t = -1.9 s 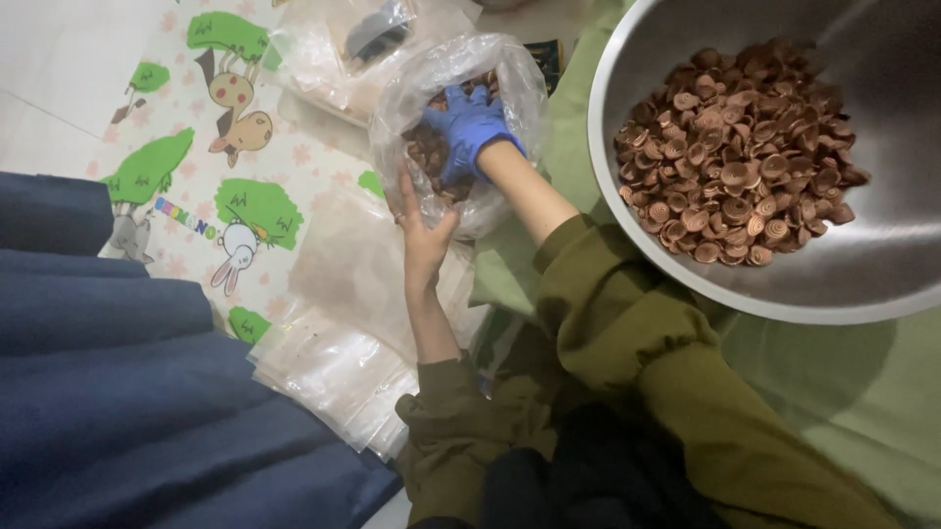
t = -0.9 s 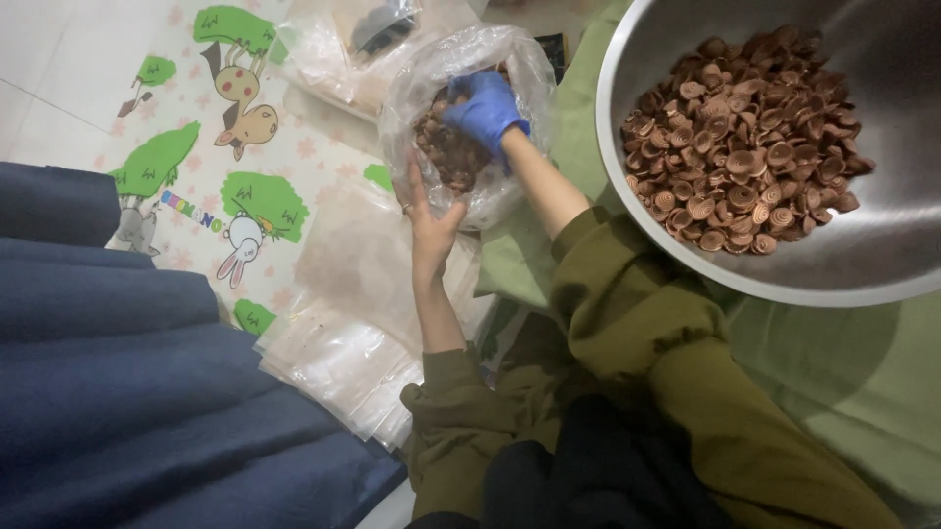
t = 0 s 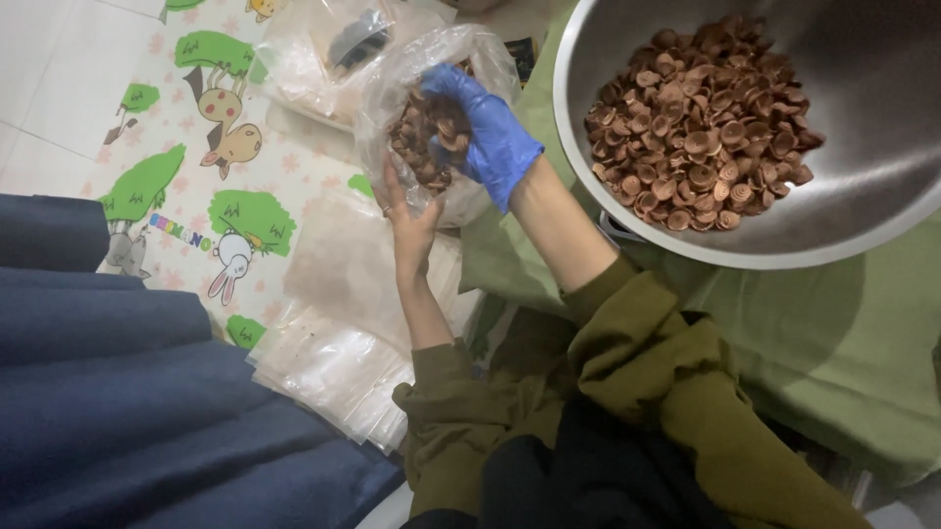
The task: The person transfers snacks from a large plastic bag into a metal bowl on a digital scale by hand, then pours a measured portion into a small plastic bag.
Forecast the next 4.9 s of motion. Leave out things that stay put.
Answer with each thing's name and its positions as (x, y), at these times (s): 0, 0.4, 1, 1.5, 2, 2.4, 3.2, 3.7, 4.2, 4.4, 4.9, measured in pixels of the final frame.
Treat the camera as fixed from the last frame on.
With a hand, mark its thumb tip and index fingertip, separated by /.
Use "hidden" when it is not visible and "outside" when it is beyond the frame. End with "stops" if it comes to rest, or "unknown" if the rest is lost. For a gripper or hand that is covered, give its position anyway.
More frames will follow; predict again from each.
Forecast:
handful of brown snacks: (447, 121) (571, 52) hidden hidden hidden hidden hidden hidden hidden hidden hidden
handful of brown snacks: hidden hidden hidden hidden hidden hidden hidden hidden (441, 82) (447, 69) (524, 21)
right hand: (420, 76)/(424, 81) outside/(577, 3) (761, 86)/(732, 80) (438, 122)/(425, 86) (420, 174)/(416, 90) (419, 186)/(392, 119) (427, 173)/(409, 137) (411, 122)/(419, 98) (409, 95)/(419, 80) (411, 72)/(424, 70) (478, 35)/(490, 11)

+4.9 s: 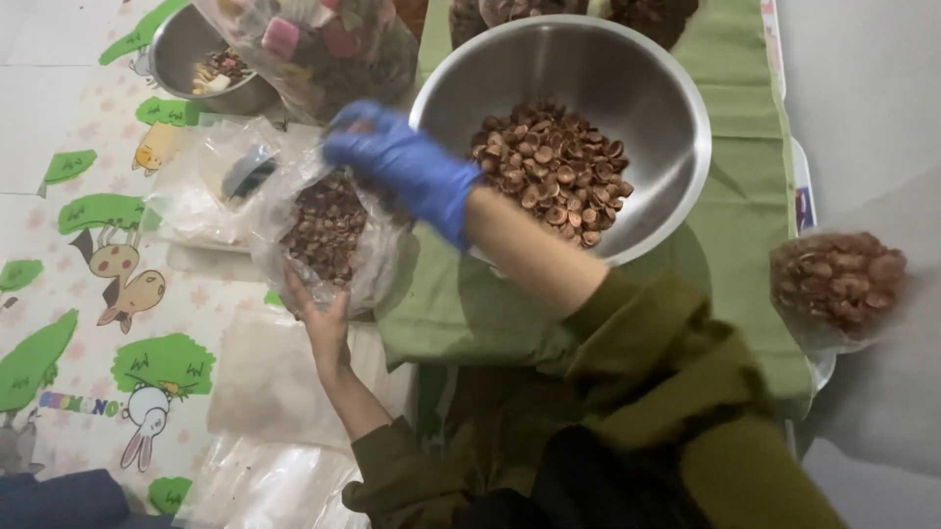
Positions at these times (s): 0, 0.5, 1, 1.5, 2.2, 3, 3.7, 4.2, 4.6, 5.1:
handful of brown snacks: (357, 137) (519, 86) hidden hidden hidden hidden hidden hidden hidden hidden
right hand: (322, 154)/(330, 135) (507, 112)/(503, 92) (507, 155)/(490, 123) (415, 257)/(396, 223) (332, 277)/(326, 267) (333, 257)/(318, 234) (354, 291)/(314, 261) (343, 284)/(306, 257) (340, 281)/(305, 259) (330, 260)/(295, 249)

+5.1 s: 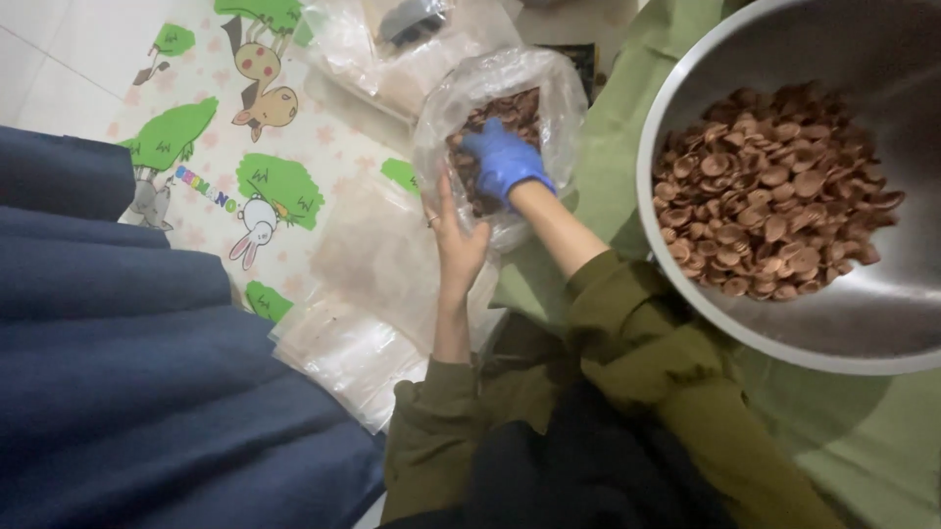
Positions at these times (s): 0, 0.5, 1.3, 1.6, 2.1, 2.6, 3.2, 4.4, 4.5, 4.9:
clear plastic bag of brown snacks: (498, 144) (496, 147) (504, 142) (506, 142) (498, 145) (463, 160) (465, 140) (458, 152) (458, 150) (457, 130)
handful of brown snacks: hidden (495, 122) (884, 167) hidden hidden hidden hidden hidden hidden hidden
left hand: (485, 224)/(443, 166) (484, 228)/(442, 168) (488, 225)/(446, 167) (487, 224)/(459, 165) (484, 109)/(526, 56) (438, 85)/(434, 90) (429, 171)/(376, 167) (435, 237)/(432, 205) (435, 235)/(427, 205) (442, 181)/(405, 170)
right hand: (486, 178)/(455, 150) (467, 137)/(475, 123) (810, 156)/(835, 140) (774, 204)/(806, 153) (528, 163)/(534, 97) (505, 120)/(503, 89) (506, 164)/(530, 120) (517, 184)/(520, 147) (515, 178)/(521, 140) (513, 171)/(527, 123)

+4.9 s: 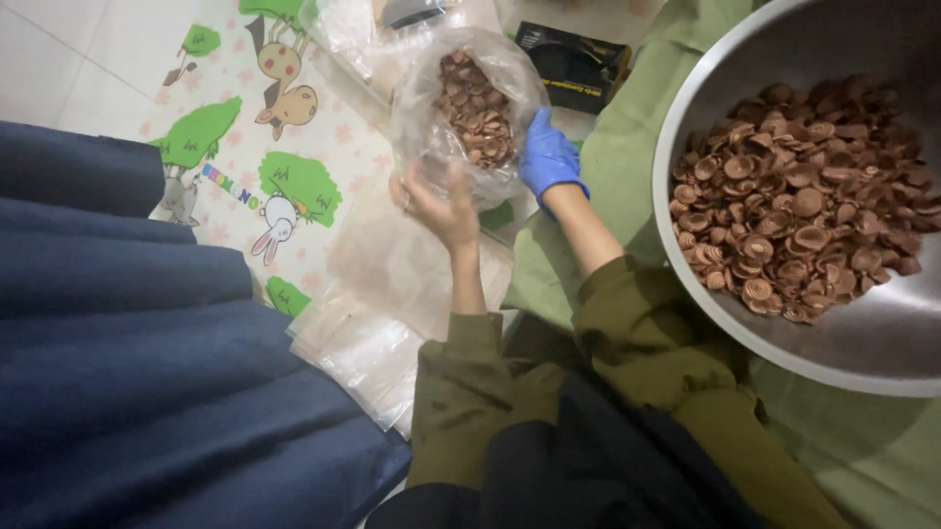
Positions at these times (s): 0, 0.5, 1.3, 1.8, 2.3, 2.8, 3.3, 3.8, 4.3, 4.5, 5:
clear plastic bag of brown snacks: (470, 118) (479, 126) (495, 134) (500, 142) (499, 144) (498, 148) (500, 149) (505, 151) (504, 152) (499, 149) (500, 145)
handful of brown snacks: hidden hidden hidden hidden hidden (483, 145) (503, 133) (792, 160) hidden hidden hidden
left hand: (455, 169)/(418, 158) (448, 206)/(422, 149) (455, 134)/(396, 96) (434, 167)/(422, 127) (429, 170)/(418, 131) (429, 172)/(418, 131) (429, 171)/(419, 132) (435, 170)/(424, 136) (434, 170)/(423, 136) (432, 169)/(420, 133) (432, 169)/(419, 129)
right hand: (528, 159)/(543, 111) (491, 154)/(484, 122) (481, 204)/(476, 141) (488, 205)/(465, 149) (488, 205)/(463, 158) (482, 163)/(481, 147) (510, 155)/(496, 142) (784, 153)/(777, 134) (627, 192)/(648, 146) (509, 207)/(503, 163) (473, 195)/(467, 135)

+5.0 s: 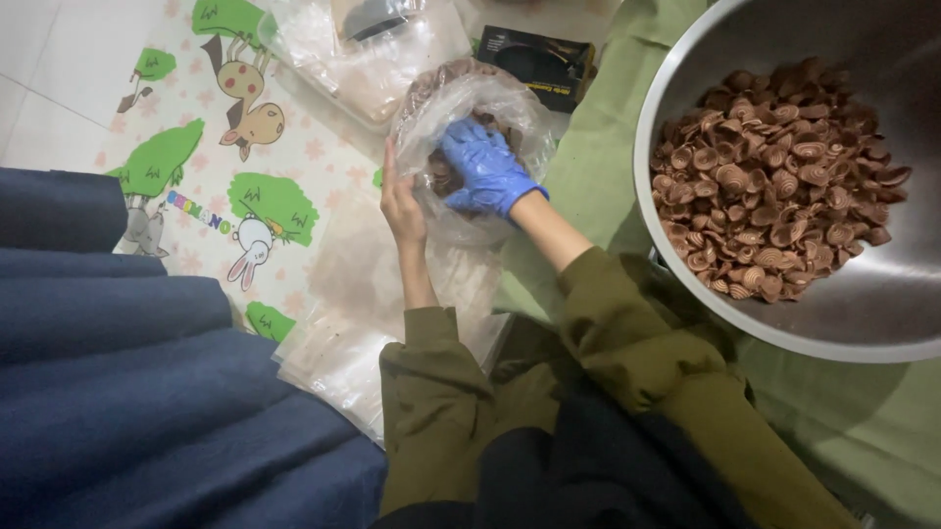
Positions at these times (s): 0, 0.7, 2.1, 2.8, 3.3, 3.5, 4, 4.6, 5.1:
right hand: (449, 202)/(437, 142) (469, 213)/(437, 150) (463, 171)/(449, 142) (673, 173)/(748, 79) (468, 177)/(459, 145) (440, 150)/(443, 119) (472, 203)/(450, 145) (463, 201)/(441, 166) (462, 182)/(455, 151)

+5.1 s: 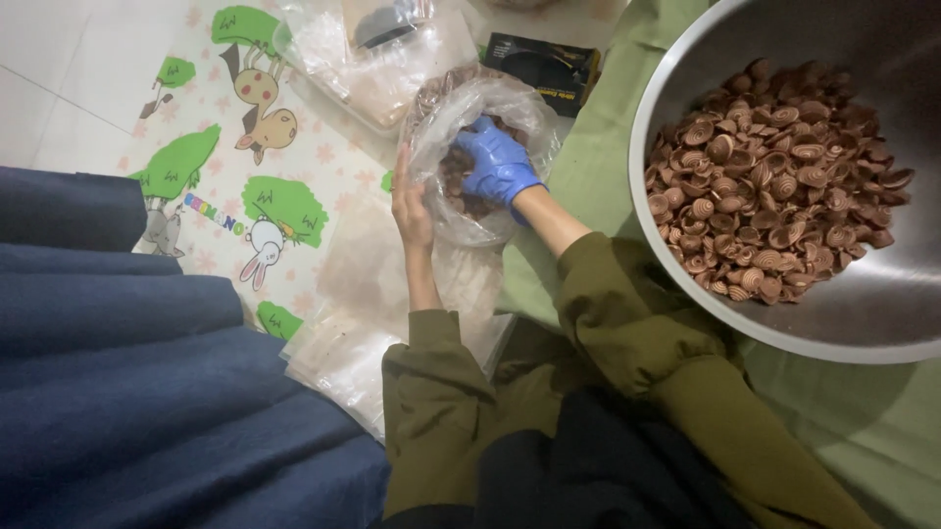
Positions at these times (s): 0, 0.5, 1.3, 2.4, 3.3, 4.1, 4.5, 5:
handful of brown snacks: hidden hidden hidden hidden hidden (471, 154) (535, 115) hidden
right hand: (464, 180)/(457, 150) (462, 183)/(457, 148) (697, 130)/(781, 66) (471, 194)/(455, 128) (469, 195)/(458, 159) (470, 167)/(458, 143) (508, 142)/(511, 97) (748, 200)/(829, 123)

